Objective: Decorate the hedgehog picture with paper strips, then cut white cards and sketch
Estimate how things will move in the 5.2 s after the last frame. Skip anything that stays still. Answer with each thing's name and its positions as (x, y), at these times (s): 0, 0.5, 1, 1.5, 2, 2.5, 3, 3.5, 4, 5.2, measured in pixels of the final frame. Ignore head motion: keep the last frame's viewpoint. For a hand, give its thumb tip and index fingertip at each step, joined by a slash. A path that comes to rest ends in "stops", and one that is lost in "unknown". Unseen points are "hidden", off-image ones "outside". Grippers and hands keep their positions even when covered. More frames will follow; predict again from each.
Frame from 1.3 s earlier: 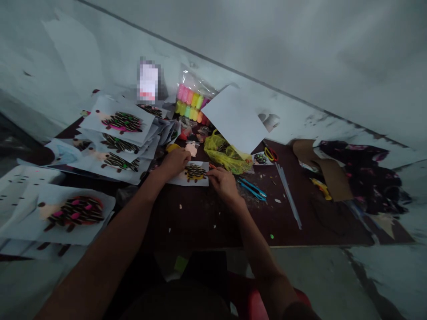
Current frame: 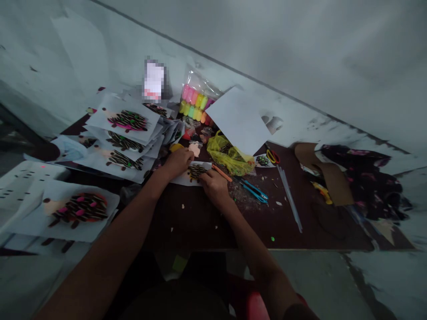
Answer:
right hand: (200, 179)/(198, 179) (200, 178)/(196, 180) (221, 171)/(218, 172) (216, 173)/(213, 171) (216, 175)/(213, 174) (210, 177)/(206, 177) (208, 176)/(204, 176) (207, 175)/(204, 177) (206, 175)/(204, 178) (224, 158)/(222, 158)

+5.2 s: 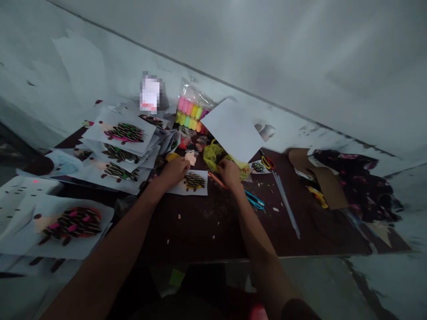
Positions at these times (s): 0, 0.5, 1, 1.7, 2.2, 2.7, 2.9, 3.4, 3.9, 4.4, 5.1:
right hand: (220, 166)/(218, 166) (218, 160)/(217, 161) (226, 156)/(224, 155) (209, 183)/(205, 184) (203, 187)/(199, 187) (203, 186)/(199, 186) (202, 186)/(198, 186) (201, 185)/(198, 186) (201, 186)/(197, 187) (204, 185)/(200, 184) (200, 186)/(195, 185)

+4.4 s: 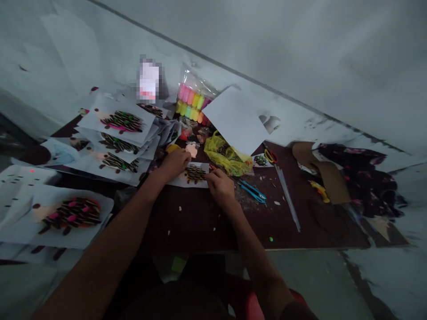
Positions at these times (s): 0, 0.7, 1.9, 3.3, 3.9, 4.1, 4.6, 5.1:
yellow clay packet: (172, 148) (172, 148) (172, 148) (172, 148) (172, 148) (172, 148) (179, 151) (181, 143)
left hand: (185, 161)/(189, 164) (185, 160)/(189, 164) (186, 160)/(189, 163) (175, 156)/(186, 152) (176, 151)/(184, 149) (175, 147)/(181, 146) (175, 152)/(181, 150) (183, 136)/(179, 132)

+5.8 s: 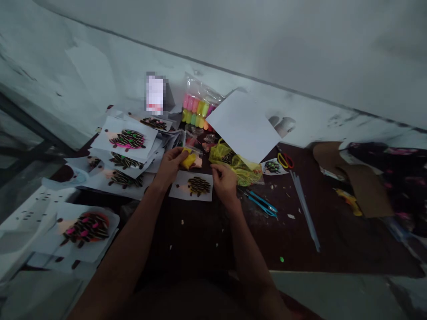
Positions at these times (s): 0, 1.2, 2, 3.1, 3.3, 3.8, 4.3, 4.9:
yellow clay packet: (189, 160) hidden (183, 151) stops
right hand: (213, 168)/(208, 166) (213, 170)/(208, 169) (212, 172)/(206, 171) (209, 172)/(205, 171) (210, 172)/(206, 172) (215, 169)/(210, 168) (199, 152)/(197, 147) (210, 150)/(206, 146)

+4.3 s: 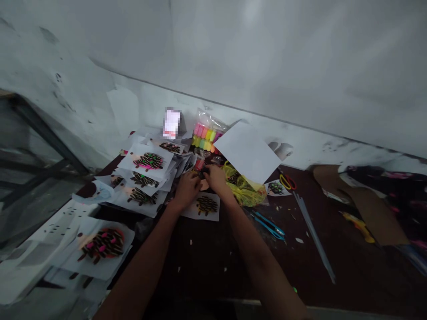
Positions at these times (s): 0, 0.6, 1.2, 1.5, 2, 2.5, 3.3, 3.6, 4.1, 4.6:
red clay packet: (199, 164) (199, 164) (199, 165) (200, 162) (200, 159) (214, 167) (200, 172) (198, 173) (209, 179) (223, 175)
left hand: (199, 183)/(202, 185) (197, 181)/(203, 180) (200, 185)/(206, 184) (200, 184)/(206, 182) (198, 184)/(204, 181) (200, 177)/(204, 173) (197, 170)/(194, 170) (198, 171)/(197, 170) (201, 176)/(200, 174) (188, 175)/(191, 171)
right hand: (206, 173)/(204, 168) (215, 171)/(212, 167) (203, 163)/(198, 161) (199, 162)/(197, 158) (197, 162)/(198, 156) (210, 167)/(212, 159) (209, 164)/(208, 159) (206, 164)/(202, 156) (213, 178)/(213, 178) (226, 174)/(227, 174)

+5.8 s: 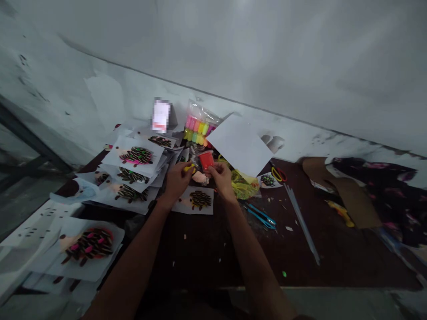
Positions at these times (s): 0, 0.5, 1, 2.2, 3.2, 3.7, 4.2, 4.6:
red clay packet: (207, 161) (205, 179) (203, 178) (200, 181) (199, 180) (197, 179) (198, 181) (200, 174)
left hand: (193, 168)/(195, 163) (207, 182)/(208, 181) (204, 179)/(205, 175) (206, 183)/(206, 179) (208, 183)/(204, 180) (207, 182)/(203, 180) (206, 181)/(203, 180) (208, 177)/(200, 172)
right hand: (207, 165)/(211, 165) (213, 175)/(211, 176) (214, 178)/(211, 183) (207, 183)/(209, 186) (205, 182)/(208, 186) (203, 184)/(205, 186) (204, 183)/(206, 186) (206, 180)/(207, 183)

